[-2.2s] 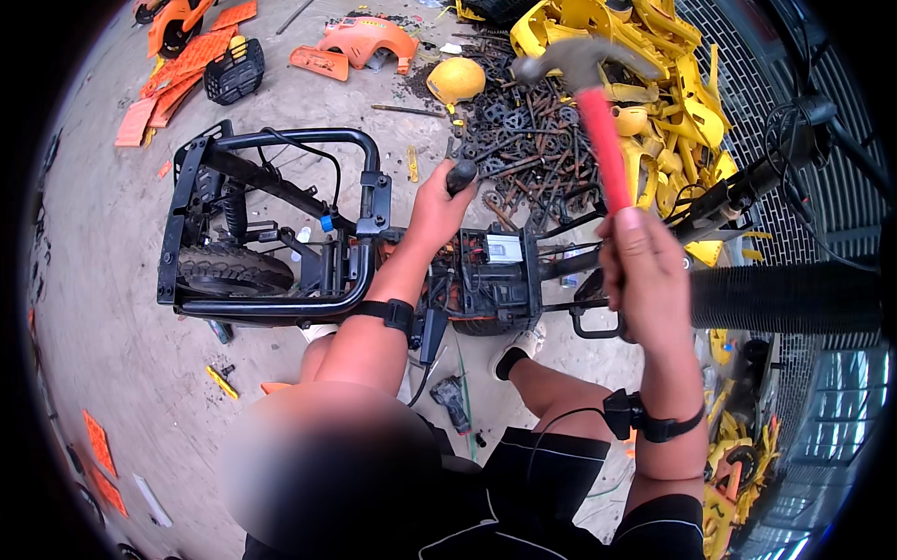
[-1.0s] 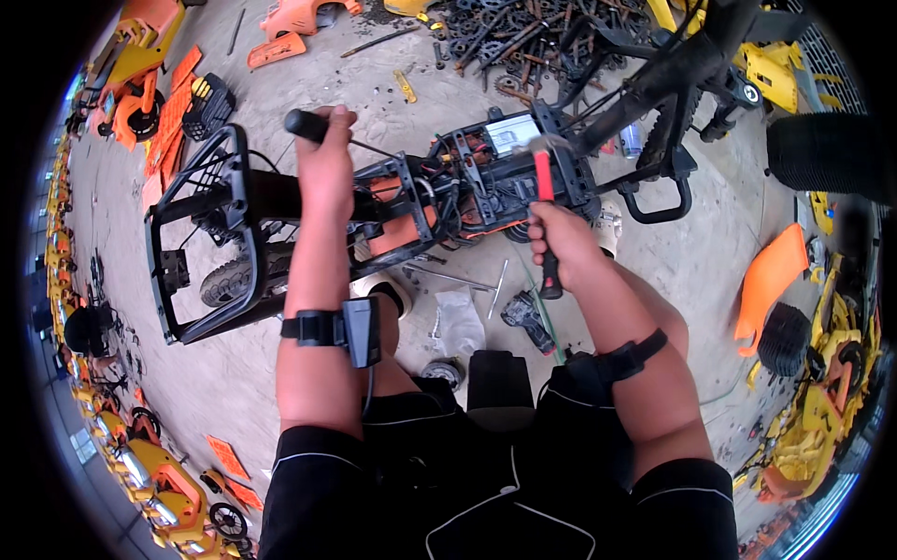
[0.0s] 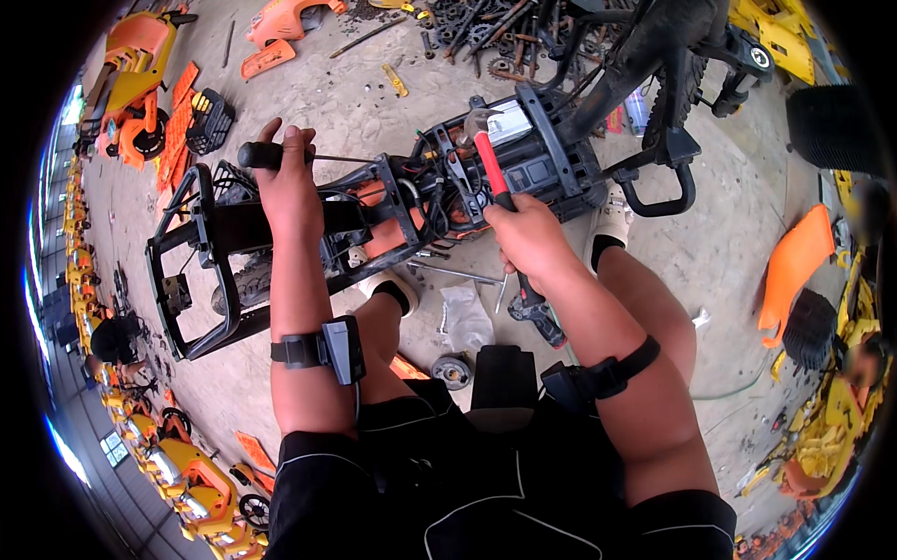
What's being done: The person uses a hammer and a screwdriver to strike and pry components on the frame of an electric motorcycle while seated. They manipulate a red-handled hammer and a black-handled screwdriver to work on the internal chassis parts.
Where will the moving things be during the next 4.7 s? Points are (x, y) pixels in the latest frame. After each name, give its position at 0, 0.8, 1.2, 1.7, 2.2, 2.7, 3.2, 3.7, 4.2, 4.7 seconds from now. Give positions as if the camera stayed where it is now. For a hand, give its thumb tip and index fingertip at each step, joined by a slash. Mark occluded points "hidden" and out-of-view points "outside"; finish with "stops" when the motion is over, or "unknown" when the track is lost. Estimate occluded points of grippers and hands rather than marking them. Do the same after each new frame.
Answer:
red-handled claw hammer: (499, 186) (501, 187) (498, 168) (307, 107) (271, 116) (415, 173) (212, 88) (267, 157) (542, 243) (543, 230)
black-handled screwdriver: (286, 157) (278, 159) (307, 130) (331, 113) (338, 110) (316, 119) (324, 114) (322, 119) (312, 128) (306, 130)
left hand: (289, 128)/(283, 122) (272, 132)/(283, 134) (319, 125)/(314, 125) (345, 117)/(330, 115) (351, 117)/(336, 114) (333, 116)/(325, 116) (340, 113)/(327, 111) (337, 117)/(324, 118) (327, 121)/(321, 123) (323, 120)/(318, 122)
right hand: (488, 210)/(494, 222) (490, 209)/(499, 221) (491, 189)/(500, 201) (319, 172)/(376, 174) (291, 214)/(345, 225) (413, 208)/(437, 244) (205, 142)/(299, 165) (271, 211)/(335, 216) (540, 278)/(534, 299) (540, 262)/(540, 287)

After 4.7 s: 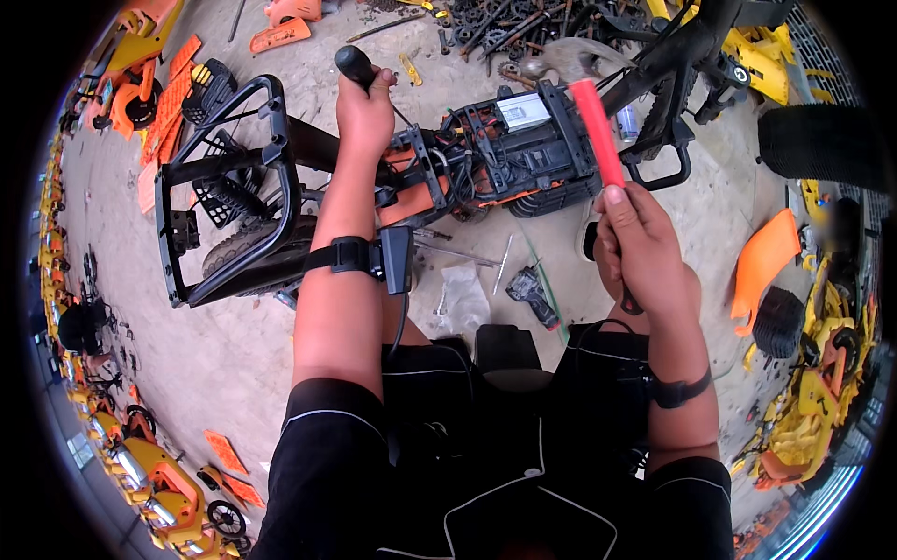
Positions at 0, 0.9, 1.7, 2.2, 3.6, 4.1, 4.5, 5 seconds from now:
red-handled claw hammer: (608, 165) (532, 13) (589, 164) (583, 159) hidden (437, 67) outside (444, 41)
black-handled screwdriver: (367, 80) (391, 66) (379, 71) (381, 72) (390, 65) (396, 61) (402, 63) (407, 59)
left hand: (388, 73)/(380, 75) (409, 70)/(393, 68) (399, 70)/(386, 70) (402, 72)/(394, 73) (405, 70)/(393, 68) (409, 69)/(398, 68) (414, 70)/(403, 66) (418, 69)/(405, 66)
right hand: (610, 186)/(600, 213) (527, 57)/(538, 105) (589, 195)/(592, 209) (582, 192)/(589, 207) unknown

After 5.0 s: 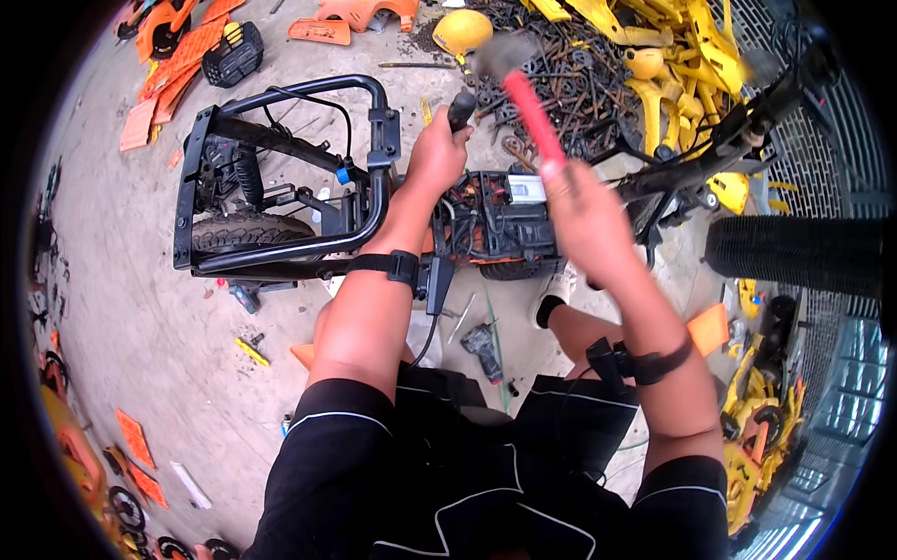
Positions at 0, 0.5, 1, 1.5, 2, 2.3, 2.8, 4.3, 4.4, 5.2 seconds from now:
red-handled claw hammer: (547, 143) (634, 219) (619, 246) (601, 219) (565, 141) (611, 102) (545, 139) (592, 216) (590, 219) (632, 226)
black-handled screwdriver: (457, 118) (436, 118) (436, 113) (438, 113) (457, 119) (452, 119) (458, 117) (423, 120) (424, 121) (443, 124)
left hand: (463, 131)/(451, 123) (454, 127)/(441, 121) (454, 122)/(444, 118) (456, 126)/(444, 122) (464, 132)/(451, 122) (465, 132)/(453, 124) (463, 129)/(450, 122) (442, 123)/(434, 121) (442, 123)/(434, 122) (461, 133)/(446, 127)
right hand: (557, 156)/(562, 182) (640, 236)/(611, 268) (621, 265)/(601, 291) (598, 237)/(584, 265) (566, 147)/(556, 175) (575, 143)/(569, 174) (547, 151)/(551, 187) (590, 227)/(573, 258) (588, 230)/(572, 260) (605, 234)/(606, 224)

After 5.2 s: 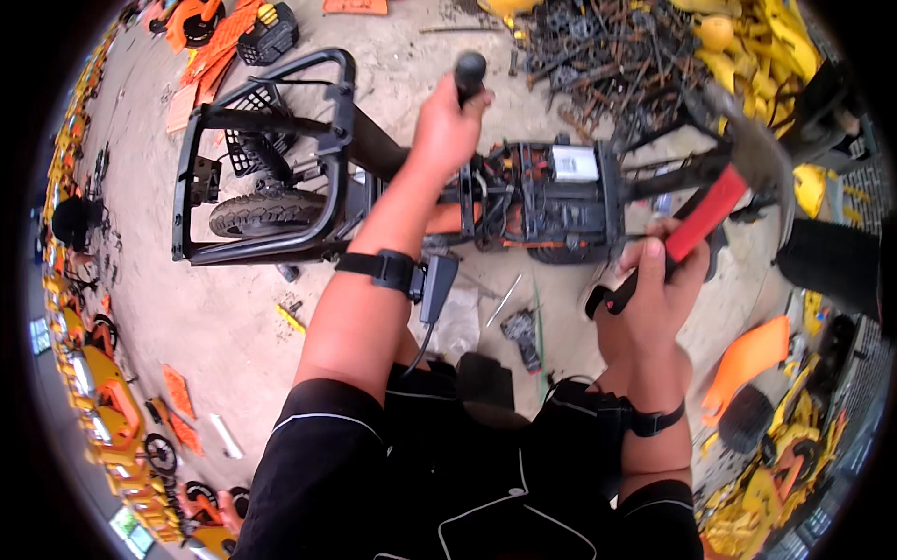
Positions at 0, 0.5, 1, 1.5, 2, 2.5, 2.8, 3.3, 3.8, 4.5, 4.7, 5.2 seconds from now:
red-handled claw hammer: (694, 231) (653, 28) (563, 103) outside outside (619, 6) (587, 37) hidden (668, 193) (632, 199) (637, 196) (633, 203)
black-handled screwdriver: (467, 87) (474, 84) (486, 86) (468, 80) (483, 77) (488, 73) (484, 74) (479, 90) (540, 155) (412, 110) (418, 105) (419, 108)
left hand: (488, 97)/(472, 90) (487, 98)/(474, 89) (496, 96)/(480, 88) (478, 95)/(464, 85) (492, 90)/(477, 77) (491, 86)/(475, 69) (493, 85)/(478, 72) (491, 108)/(474, 104) (540, 171)/(529, 149) (437, 103)/(438, 105) (441, 101)/(440, 102) (444, 102)/(440, 104)
right hand: (656, 237)/(660, 222) (630, 71)/(629, 98) (593, 94)/(626, 115) outside/(637, 32) (621, 11)/(641, 57) (602, 31)/(630, 83) (585, 64)/(618, 99) outside (657, 205)/(636, 226) (627, 206)/(614, 232) stops

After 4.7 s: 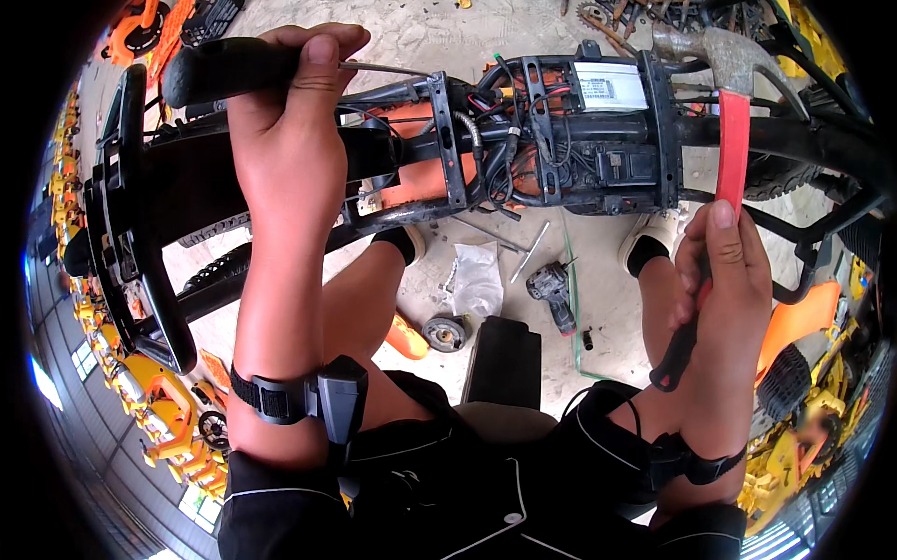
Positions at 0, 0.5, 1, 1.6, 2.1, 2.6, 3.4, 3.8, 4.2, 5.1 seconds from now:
red-handled claw hammer: (730, 185) (723, 195) (715, 193) (713, 192) (713, 195) (712, 196) (700, 198) (656, 224) (509, 477) (727, 325)
black-handled screwdriver: (280, 66) (281, 71) (281, 69) (288, 68) (300, 68) (296, 71) (294, 72) (330, 96) (365, 92) (324, 104)
left hand: (318, 41)/(328, 39) (321, 41)/(326, 43) (320, 41)/(323, 42) (327, 45)/(336, 42) (349, 51)/(353, 51) (339, 52)/(344, 48) (346, 44)/(342, 50) (374, 81)/(368, 80) (399, 80)/(367, 71) (359, 89)/(362, 91)
right hand: (723, 199)/(693, 233) (714, 206)/(687, 242) (707, 204)/(683, 239) (704, 204)/(682, 241) (701, 206)/(681, 243) (701, 209)/(681, 247) (690, 211)/(666, 246) (626, 267)/(620, 268) (434, 498)/(528, 469) (710, 326)/(674, 326)

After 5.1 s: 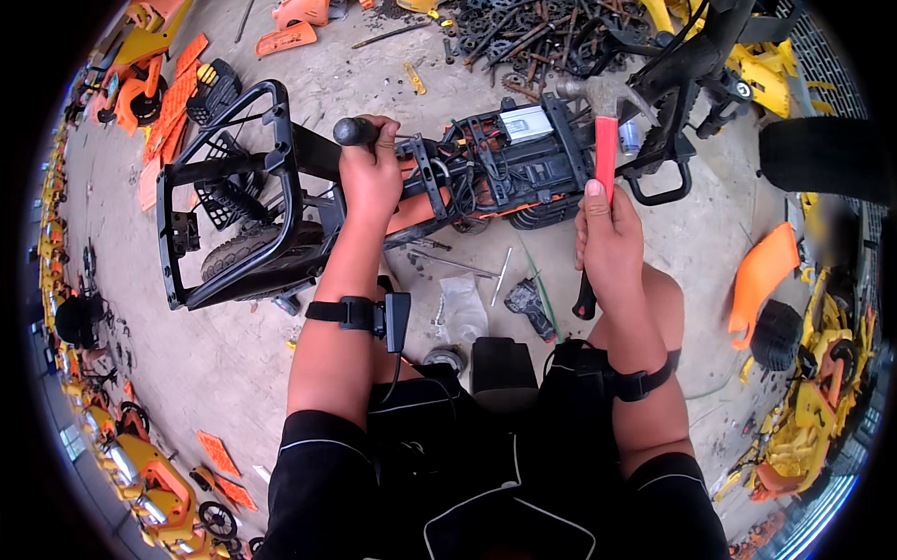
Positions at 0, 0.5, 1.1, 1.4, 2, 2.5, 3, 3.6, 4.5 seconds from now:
red-handled claw hammer: (604, 182) (590, 177) (591, 182) (596, 184) (588, 187) (586, 186) (532, 182) (379, 198) (386, 202)
black-handled screwdriver: (369, 134) (362, 127) (366, 123) (372, 117) (370, 117) (375, 115) (373, 119) (372, 124) (368, 136)
left hand: (389, 126)/(388, 129) (387, 117)/(386, 120) (389, 115)/(385, 115) (397, 113)/(389, 112) (392, 114)/(390, 110) (399, 111)/(394, 109) (393, 117)/(391, 116) (391, 121)/(388, 119) (385, 130)/(383, 128)
right hand: (589, 181)/(580, 203) (580, 188)/(571, 206) (584, 192)/(576, 210) (588, 193)/(581, 212) (579, 199)/(571, 210) (579, 198)/(572, 212) (524, 200)/(544, 214) (407, 237)/(456, 235) (422, 244)/(456, 231)

